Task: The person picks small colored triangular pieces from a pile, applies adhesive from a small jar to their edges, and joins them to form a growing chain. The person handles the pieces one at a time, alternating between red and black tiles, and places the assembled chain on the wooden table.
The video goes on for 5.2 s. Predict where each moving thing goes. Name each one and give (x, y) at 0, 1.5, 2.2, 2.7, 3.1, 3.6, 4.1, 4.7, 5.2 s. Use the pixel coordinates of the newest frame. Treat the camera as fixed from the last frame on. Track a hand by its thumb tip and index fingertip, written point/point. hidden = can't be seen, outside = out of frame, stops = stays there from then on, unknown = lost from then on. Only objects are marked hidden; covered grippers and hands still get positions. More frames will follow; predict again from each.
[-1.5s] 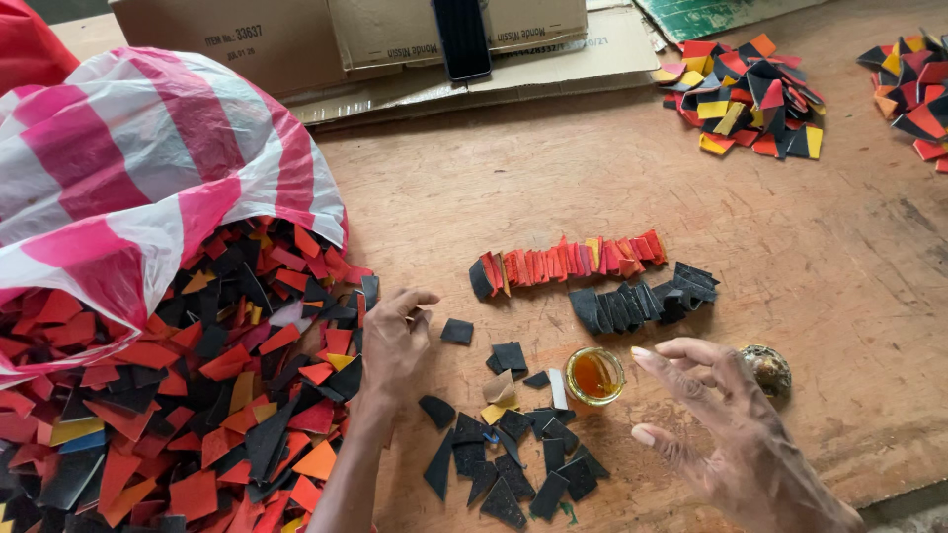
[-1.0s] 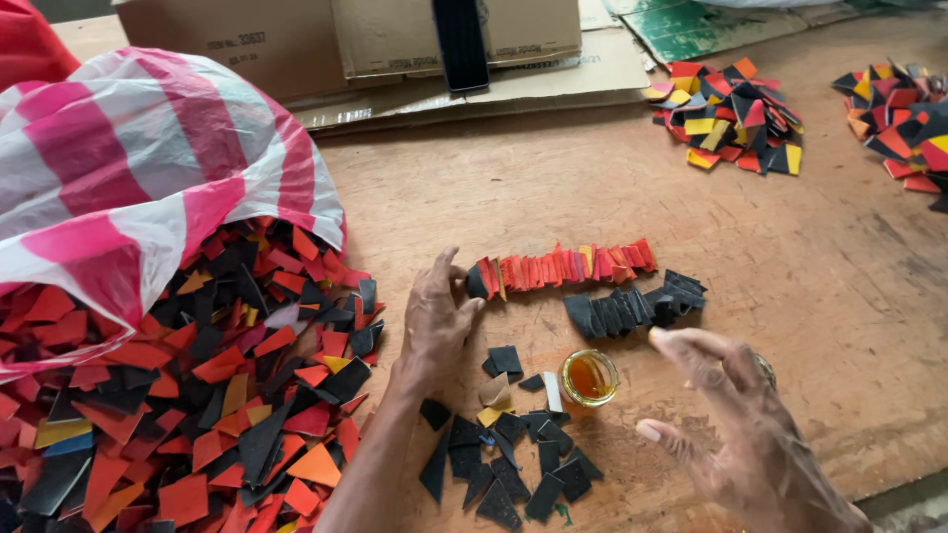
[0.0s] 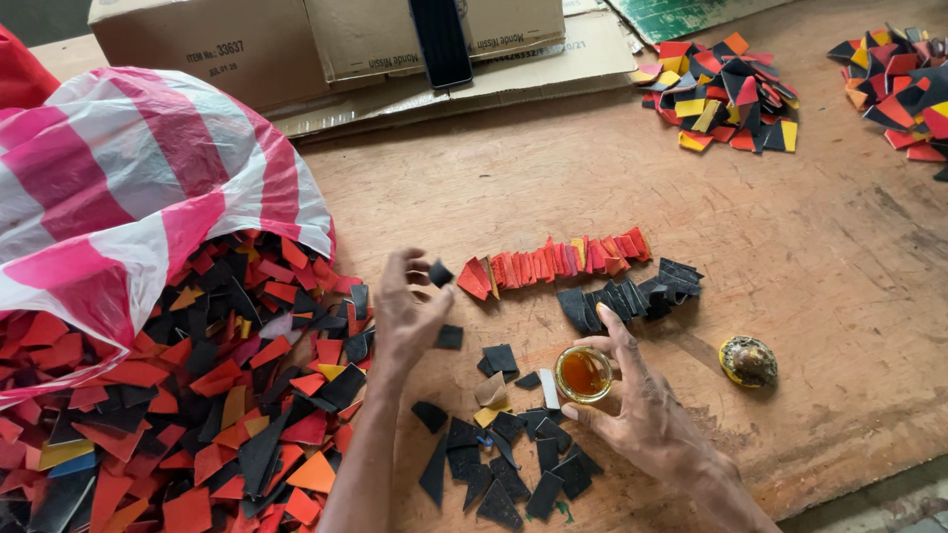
small glass jar of amber glue: (584, 375) (653, 398) (650, 391) (640, 393) stops
white rectangular tile: (548, 388) (548, 388) (541, 431) (559, 420) stops
small heap of mostly black tiles: (507, 455) (543, 453) (561, 474) (567, 480) (562, 488) stops
black oblong tile: hidden hidden hidden hidden hidden hidden (552, 413) (550, 413) (561, 431)
left hand: (446, 287)/(424, 254) (514, 441)/(518, 414) (522, 431)/(533, 415) (546, 461)/(539, 444) (546, 487)/(559, 459) (542, 440)/(536, 435) (551, 425)/(549, 407) (537, 412)/(536, 391) (550, 427)/(552, 398)
right hand: (564, 414)/(603, 299) (632, 428)/(697, 326) (624, 426)/(692, 332) (644, 449)/(671, 354) (648, 438)/(636, 387) (681, 463)/(672, 407) (738, 475)/(771, 416) (622, 520)/(622, 421) (586, 518)/(584, 410)

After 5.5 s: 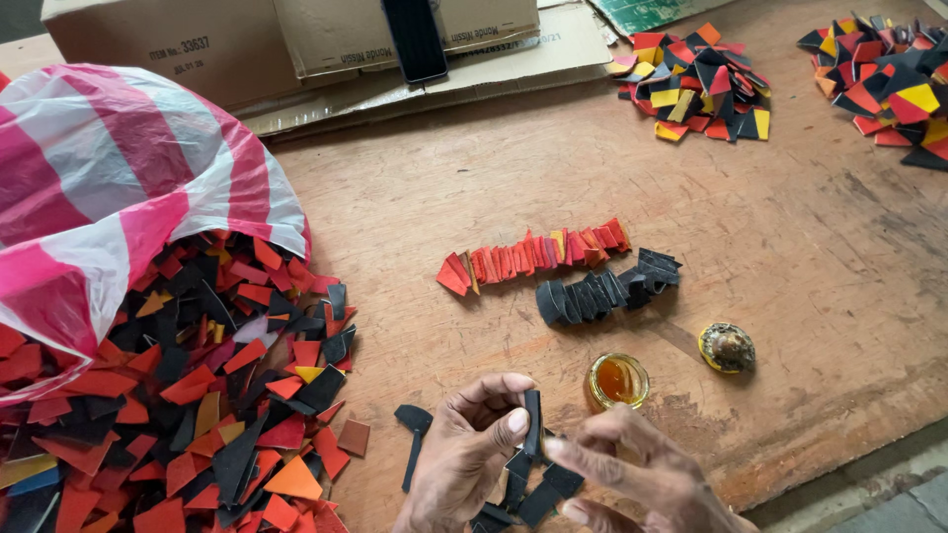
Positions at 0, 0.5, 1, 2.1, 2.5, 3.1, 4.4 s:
small heap of mostly black tiles: (533, 489) (533, 489) (533, 489) (513, 463) (500, 459) (524, 490) (524, 490)
black oblong tile: (532, 422) (533, 423) (533, 308) (545, 300) stops
left hand: (520, 417)/(525, 386) (523, 422)/(526, 392) (527, 322)/(534, 318) (556, 431)/(575, 408) (576, 488)/(577, 445) (547, 440)/(556, 428) (529, 425)/(535, 403)
right hand: (558, 501)/(548, 425) (566, 508)/(553, 426) (599, 517)/(576, 467) (636, 482)/(627, 413) (641, 483)/(634, 414) (634, 496)/(631, 411) (559, 513)/(554, 460)

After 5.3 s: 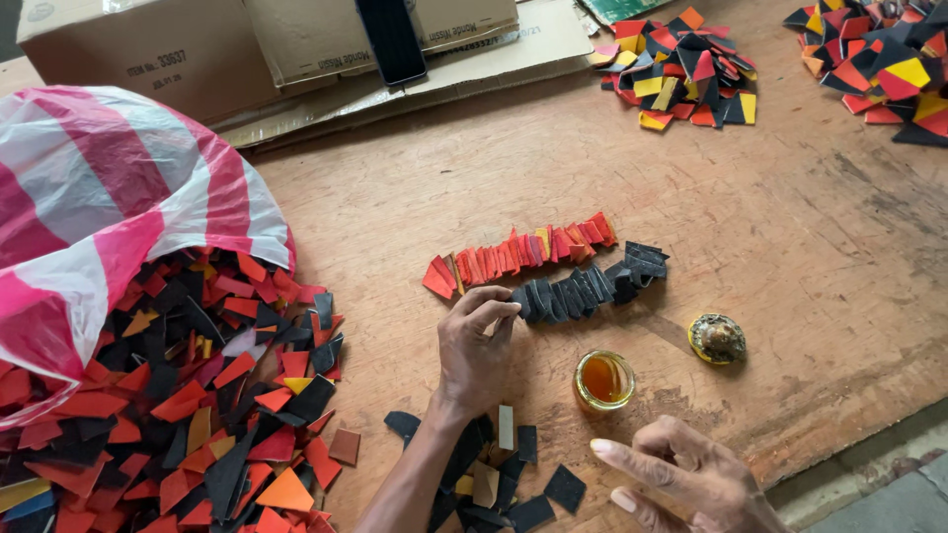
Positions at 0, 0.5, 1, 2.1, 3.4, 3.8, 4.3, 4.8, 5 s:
black four-sided tile: hidden hidden hidden (537, 440) (519, 307) stops
black square tile: (564, 489) (564, 489) (564, 489) (564, 489) (564, 489) (571, 488) (541, 423) (577, 429) (577, 429)
left hand: (514, 313)/(518, 308) (531, 401)/(544, 387) (516, 435)/(514, 415) (526, 437)/(531, 409) (513, 332)/(523, 323) (564, 495)/(569, 469) (528, 446)/(535, 437) (517, 417)/(517, 385) (570, 452)/(557, 394)
right hand: (619, 494)/(603, 443) (656, 458)/(644, 400) (625, 437)/(607, 376) (571, 495)/(559, 422) (674, 457)/(670, 394) (632, 438)/(615, 378) (620, 437)/(609, 378) (652, 464)/(641, 412) (686, 453)/(687, 383)

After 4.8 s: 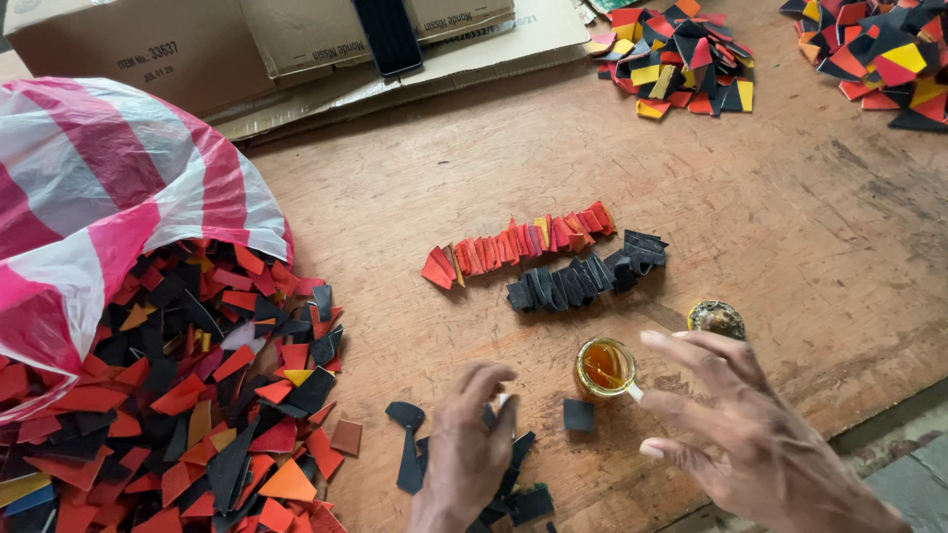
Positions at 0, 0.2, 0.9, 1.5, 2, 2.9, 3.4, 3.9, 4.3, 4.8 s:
black square tile: (578, 416) (578, 416) (522, 394) (537, 410) (553, 429) (531, 407) (496, 348) (508, 302) stops
left hand: (517, 406)/(516, 374) (570, 440)/(556, 383) (529, 403)/(521, 379) (529, 401)/(527, 382) (543, 418)/(538, 389) (527, 407)/(514, 375) (494, 352)/(492, 342) (493, 309)/(511, 303) (497, 415)/(499, 397) (497, 408)/(492, 398)
right hand: (651, 449)/(640, 398) (685, 437)/(686, 368) (652, 455)/(653, 376) (572, 505)/(563, 434) (578, 472)/(578, 385) (572, 465)/(575, 407) (584, 486)/(570, 441) (615, 464)/(603, 421) (638, 419)/(624, 364) (631, 421)/(618, 367)

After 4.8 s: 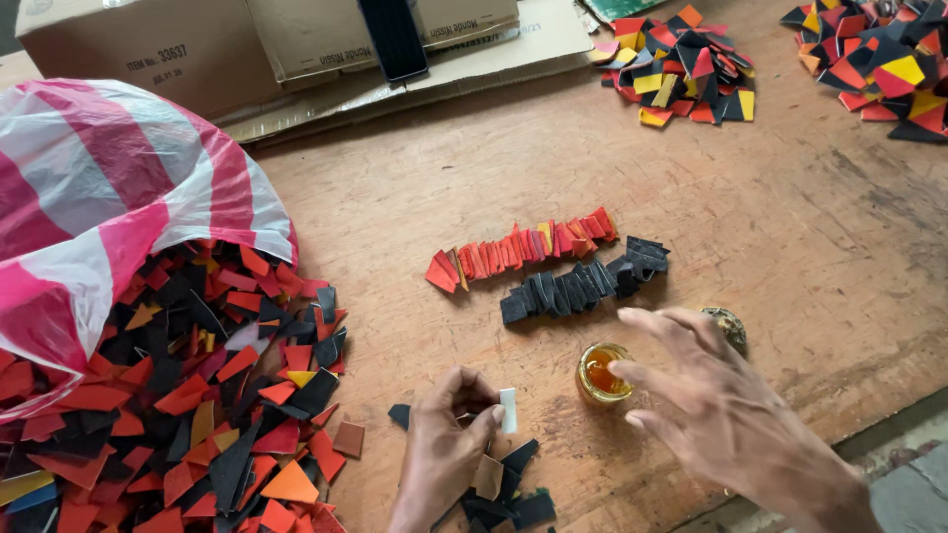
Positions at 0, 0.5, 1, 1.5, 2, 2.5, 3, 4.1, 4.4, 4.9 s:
white rectangular tile: (508, 410) (532, 423) (536, 434) (525, 408) (538, 433) (523, 418) (504, 344) (510, 309) stops
small heap of mostly black tiles: (498, 483) (498, 483) (498, 483) (498, 483) (498, 483) (498, 483) (498, 483) (518, 452) (489, 481) (489, 481)
left hand: (498, 413)/(493, 402) (521, 425)/(522, 404) (528, 432)/(523, 409) (521, 416)/(515, 366) (534, 436)/(527, 384) (518, 423)/(513, 381) (498, 353)/(501, 345) (516, 441)/(461, 387) (475, 412)/(470, 400) (463, 403)/(448, 434)
right hand: (631, 425)/(617, 372) (582, 500)/(577, 418) (564, 494)/(557, 430) (558, 493)/(585, 398) (562, 475)/(550, 407) (560, 497)/(534, 458) (647, 404)/(651, 341) (597, 399)/(653, 298) (626, 420)/(627, 328) (614, 396)/(603, 353)

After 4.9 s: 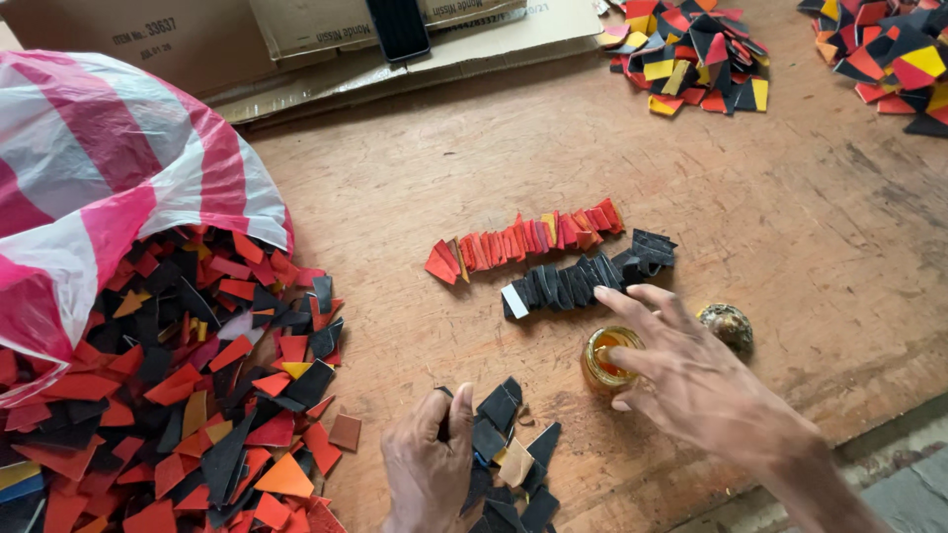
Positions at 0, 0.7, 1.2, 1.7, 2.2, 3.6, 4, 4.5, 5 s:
black pointed tile: hidden (483, 420) (512, 421) (517, 431) (518, 452) (524, 472) (531, 483) (514, 450) (478, 341)
left hand: (464, 397)/(447, 428) (496, 417)/(491, 383) (503, 418)/(508, 402) (513, 439)/(510, 413) (507, 443)/(503, 399) (525, 485)/(514, 389) (524, 501)/(492, 365) (509, 466)/(471, 357) (479, 348)/(454, 321)
right hand: (619, 397)/(609, 353) (717, 439)/(728, 377) (575, 515)/(573, 410) (561, 514)/(565, 408) outside/(534, 443) outside/(533, 453) outside/(523, 451) (578, 530)/(568, 439) (595, 531)/(572, 456)

